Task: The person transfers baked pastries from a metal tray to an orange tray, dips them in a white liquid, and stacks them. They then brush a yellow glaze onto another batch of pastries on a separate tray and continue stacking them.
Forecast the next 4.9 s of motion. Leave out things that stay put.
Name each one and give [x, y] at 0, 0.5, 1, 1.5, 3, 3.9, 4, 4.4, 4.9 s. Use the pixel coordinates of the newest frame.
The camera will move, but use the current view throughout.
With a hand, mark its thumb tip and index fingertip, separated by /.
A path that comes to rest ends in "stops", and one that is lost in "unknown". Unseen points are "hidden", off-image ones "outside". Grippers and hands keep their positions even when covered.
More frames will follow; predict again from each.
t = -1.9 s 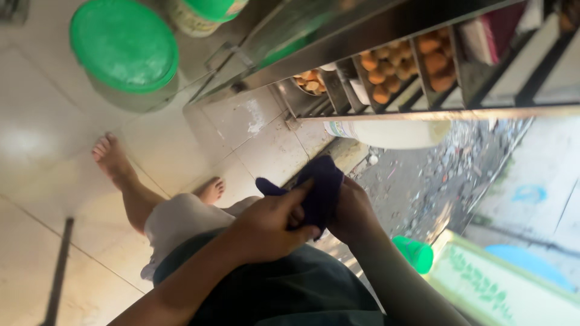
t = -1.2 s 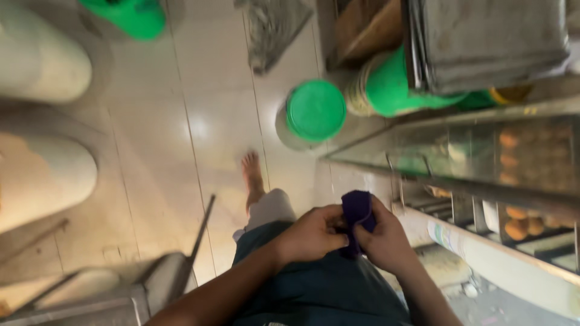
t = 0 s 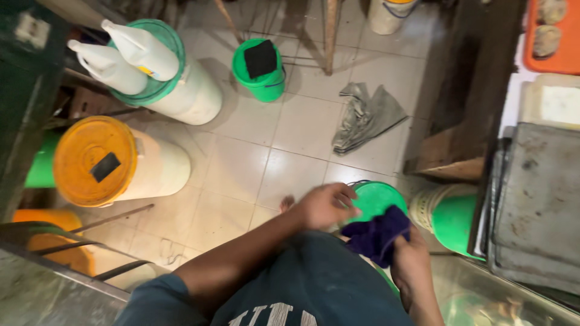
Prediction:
purple cloth: [376, 234] [511, 212] stops
black pot holder: [260, 59] [260, 59] [312, 120] [290, 108] hidden outside outside outside outside
left hand: [357, 212]/[351, 196] [308, 136]/[307, 135] [320, 136]/[306, 127] [303, 121]/[297, 116] outside outside outside outside outside
right hand: [393, 228]/[390, 215] [428, 234]/[446, 224] [403, 322]/[408, 309] outside/[415, 325] outside outside outside unknown

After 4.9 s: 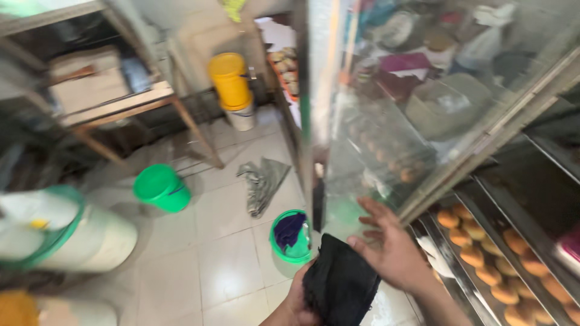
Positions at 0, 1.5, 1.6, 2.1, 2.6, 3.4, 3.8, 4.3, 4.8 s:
black pot holder: [341, 283] [516, 254] [501, 245] hidden hidden hidden hidden hidden [552, 270]
left hand: [321, 254]/[348, 260] [501, 234]/[524, 240] [508, 226]/[529, 231] [562, 227]/outside [557, 204]/[576, 211] [547, 199]/[556, 207] [553, 204]/[562, 211] [536, 211]/[544, 218] [573, 246]/[577, 251]
right hand: [353, 240]/[362, 202] outside outside outside outside outside outside outside outside

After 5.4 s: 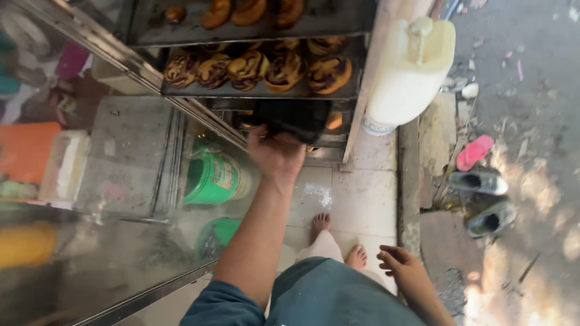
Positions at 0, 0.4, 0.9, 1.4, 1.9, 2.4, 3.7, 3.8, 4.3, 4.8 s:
black pot holder: [290, 119] [253, 120] [211, 120] [249, 215] outside outside [63, 294] [69, 294] [52, 279] [11, 269]
metal tray of swirled pastries: [258, 72] [247, 92] [179, 94] [183, 166] [204, 319] outside [99, 177] [111, 177] [109, 174] [105, 165]
left hand: [264, 122]/[269, 105] [242, 116]/[242, 111] [187, 120]/[186, 119] [216, 220]/[216, 216] outside outside outside/[5, 308] [3, 317]/[15, 304] outside/[1, 287] outside
right hand: [384, 253]/[380, 247] [364, 236]/[364, 230] [314, 180]/[317, 175] [339, 111]/[330, 134] [264, 188]/[266, 210] outside [124, 235]/[127, 217] [129, 232]/[134, 214] [129, 233]/[134, 223] [124, 233]/[130, 226]

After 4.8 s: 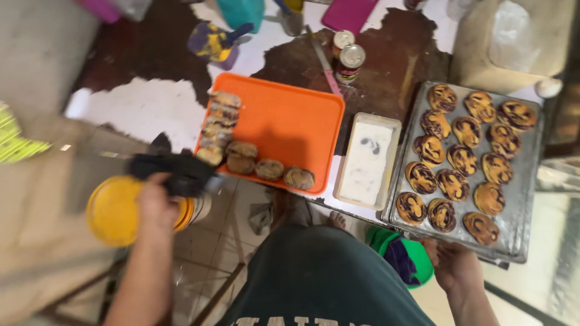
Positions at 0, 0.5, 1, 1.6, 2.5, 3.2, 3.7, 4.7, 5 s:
black pot holder: [172, 172] [153, 128] stops
metal tray of swirled pastries: [464, 165] [474, 179] stops
purple tub of yellow glaze: [213, 43] [213, 43] [231, 41] [249, 77] [477, 168] [419, 154] [398, 154] [443, 186] [444, 183]
blue-handled pastry brush: [234, 35] [234, 35] [255, 34] [291, 72] [520, 210] [479, 225] [468, 230] [520, 257] [520, 263]
left hand: [167, 172]/[170, 169] [187, 80]/[175, 71] [213, 38]/[215, 42] [230, 81]/[240, 72] [442, 177]/[437, 159] [395, 159]/[392, 154] [379, 159]/[377, 152] [410, 183]/[405, 176] [411, 181]/[404, 176]
right hand: [438, 240]/[425, 229] [362, 236]/[366, 232] [355, 265]/[363, 251] [352, 193]/[364, 187] [499, 199]/[501, 197] [495, 223]/[484, 220] [468, 222]/[469, 228] [521, 251]/[518, 256] [520, 255]/[517, 261]

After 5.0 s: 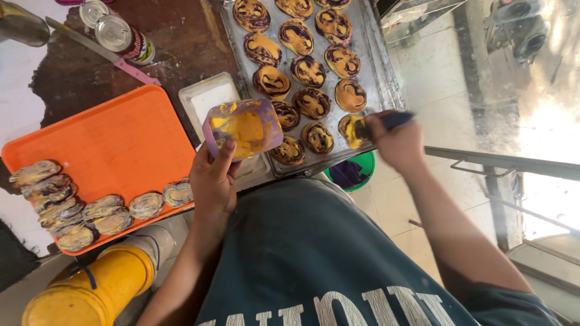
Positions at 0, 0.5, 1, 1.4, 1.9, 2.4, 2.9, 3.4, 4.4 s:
purple tub of yellow glaze: [242, 129] [223, 133] [198, 130] [213, 131] [216, 136] [208, 138] [194, 137] [203, 140] [204, 153]
blue-handled pastry brush: [379, 125] [389, 73] [379, 85] [353, 80] [315, 92] [313, 93] [311, 129] [308, 96] [288, 67]
left hand: [227, 142]/[227, 135] [204, 143]/[207, 135] [181, 142]/[187, 134] [198, 142]/[199, 135] [202, 147]/[207, 143] [194, 148]/[198, 142] [182, 147]/[189, 138] [188, 153]/[192, 147] [195, 168]/[197, 160]
right hand: [378, 116]/[382, 120] [379, 68]/[388, 74] [373, 78]/[377, 83] [339, 77]/[346, 77] [316, 93]/[320, 87] [305, 110]/[297, 99] [309, 133]/[314, 124] [296, 97]/[310, 98] [294, 84]/[302, 74]

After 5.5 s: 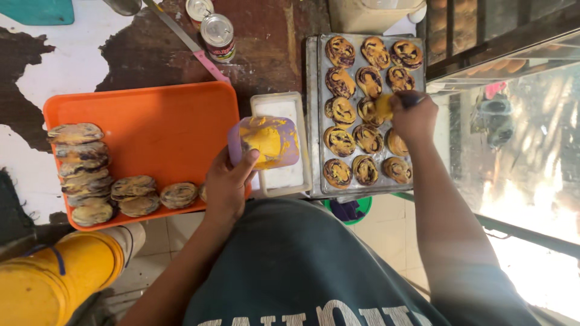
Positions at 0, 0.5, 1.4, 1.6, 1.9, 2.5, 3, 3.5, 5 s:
purple tub of yellow glaze: [264, 143] [299, 145] [292, 136] [284, 122] [272, 114] [278, 97] [271, 92] [261, 74] [255, 73]
blue-handled pastry brush: [400, 101] [391, 109] [422, 99] [440, 79] [446, 58] [382, 77] [405, 64] [355, 80] [341, 58]
left hand: [253, 150]/[253, 143] [288, 154]/[282, 147] [281, 139]/[277, 135] [273, 129]/[270, 124] [264, 117]/[264, 111] [269, 103]/[267, 98] [262, 97]/[259, 92] [253, 82]/[252, 78] [246, 81]/[243, 80]
right hand: [386, 103]/[389, 99] [388, 111]/[387, 106] [423, 89]/[426, 94] [439, 71]/[443, 76] [435, 56]/[440, 58] [384, 71]/[387, 71] [397, 53]/[406, 62] [354, 73]/[356, 77] [332, 61]/[335, 57]

